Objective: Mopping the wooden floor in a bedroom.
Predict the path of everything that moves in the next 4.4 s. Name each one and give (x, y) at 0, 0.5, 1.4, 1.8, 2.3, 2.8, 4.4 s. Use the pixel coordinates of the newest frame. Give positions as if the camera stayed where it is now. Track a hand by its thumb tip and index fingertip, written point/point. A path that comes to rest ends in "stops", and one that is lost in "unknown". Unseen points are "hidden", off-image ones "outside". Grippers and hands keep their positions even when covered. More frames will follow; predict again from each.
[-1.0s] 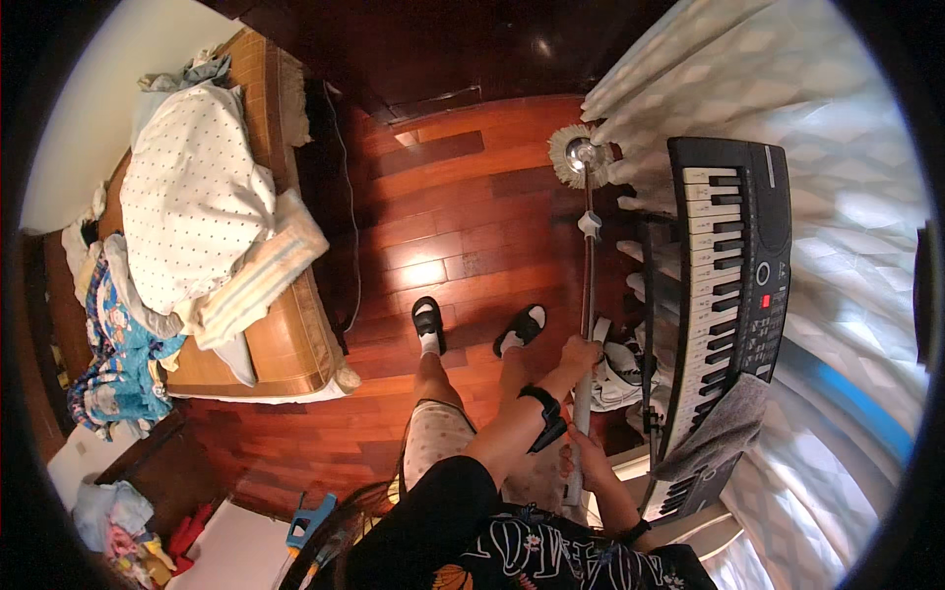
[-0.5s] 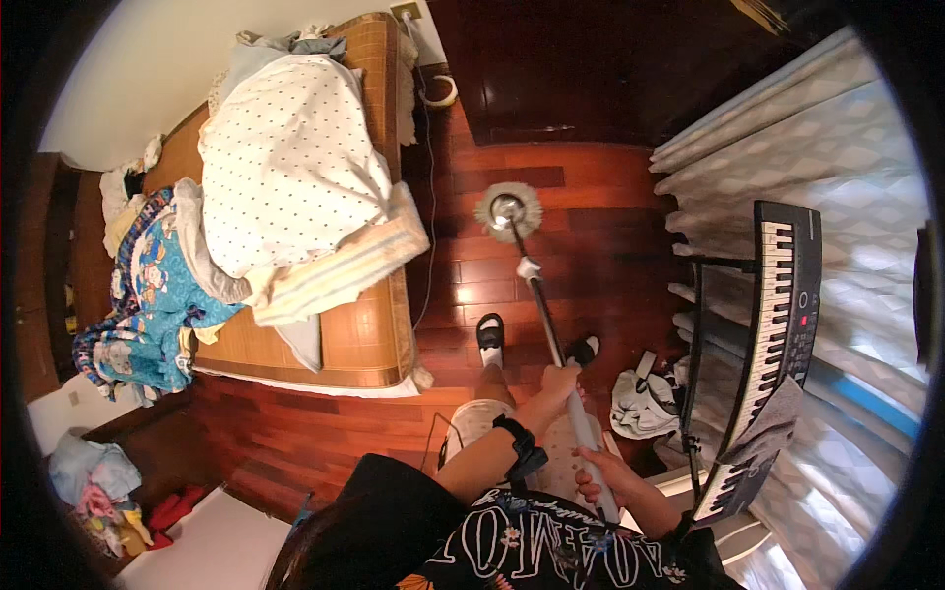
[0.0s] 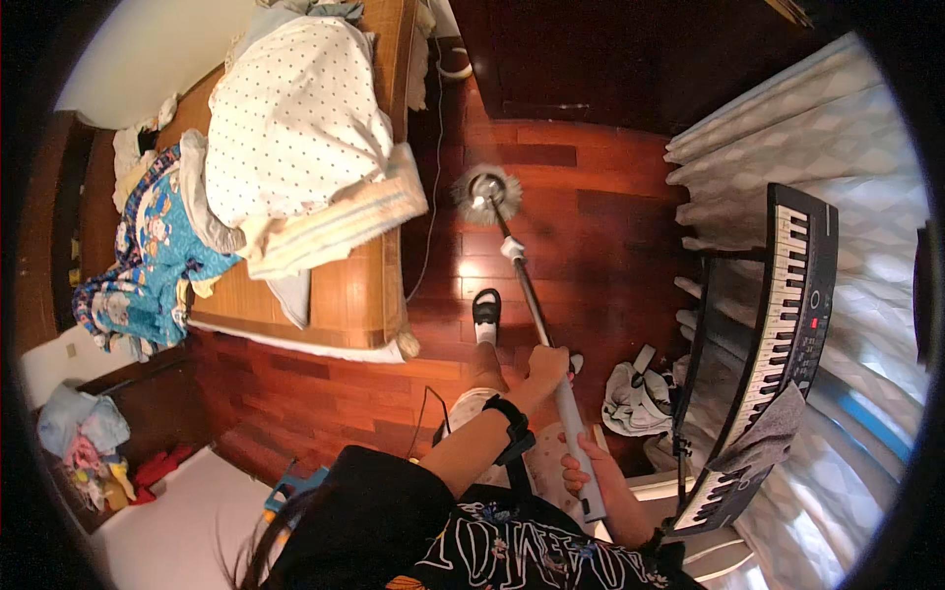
spin mop with metal handle: (526, 285) (664, 330) (453, 427) (447, 439) (455, 437) (460, 422) (623, 446)
left hand: (568, 345)/(568, 359) (660, 383)/(652, 389) (169, 579)/(156, 556) outside unknown
right hand: (586, 435)/(566, 437) (640, 456)/(628, 460) (509, 507)/(505, 519) (500, 509)/(497, 519) (498, 504)/(493, 509) (502, 496)/(500, 496) (645, 536)/(625, 543)

